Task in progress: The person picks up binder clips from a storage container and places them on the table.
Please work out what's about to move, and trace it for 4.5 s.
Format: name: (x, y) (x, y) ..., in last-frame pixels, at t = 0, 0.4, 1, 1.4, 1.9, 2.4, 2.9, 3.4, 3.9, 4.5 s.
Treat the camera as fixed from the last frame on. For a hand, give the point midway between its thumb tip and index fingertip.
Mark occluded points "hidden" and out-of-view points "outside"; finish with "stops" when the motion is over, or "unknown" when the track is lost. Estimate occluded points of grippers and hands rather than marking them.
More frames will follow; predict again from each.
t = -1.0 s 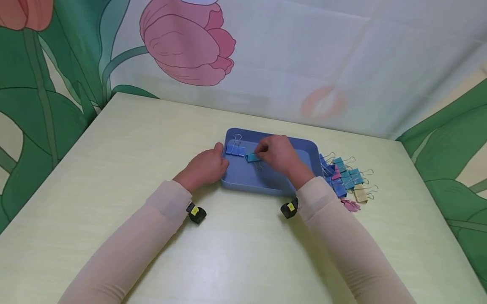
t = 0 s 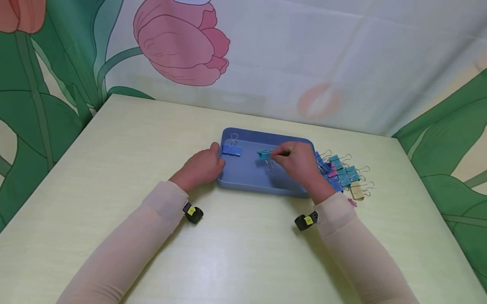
teal binder clip: (264, 155) (274, 154) (295, 155) (314, 157) (334, 165) (351, 177) (364, 187) (367, 196) (368, 203) (364, 203)
right hand: (263, 156) (272, 157) (290, 159) (307, 161) (325, 169) (340, 179) (352, 188) (356, 196) (355, 201) (351, 200)

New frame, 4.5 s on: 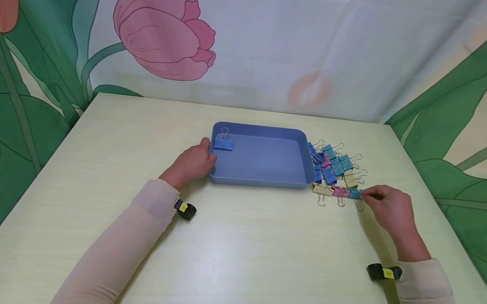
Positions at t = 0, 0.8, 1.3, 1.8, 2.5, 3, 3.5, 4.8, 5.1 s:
right hand: (345, 190) (338, 179) (325, 162) (310, 153) (297, 138) (283, 133) (267, 129) (231, 129) (224, 131)

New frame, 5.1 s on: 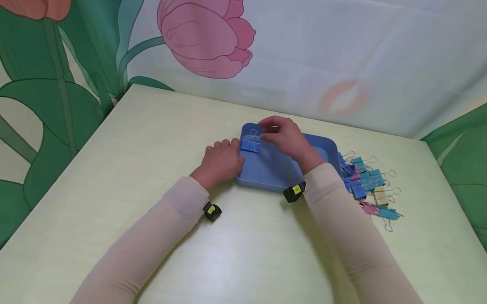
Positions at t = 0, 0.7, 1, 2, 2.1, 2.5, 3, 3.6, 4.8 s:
blue binder clip: (250, 146) (250, 148) (250, 150) (257, 150) (259, 151) (266, 152) (282, 161) (301, 181) (320, 212)
right hand: (253, 133) (243, 137) (241, 140) (255, 144) (257, 143) (267, 145) (284, 155) (302, 175) (318, 198)

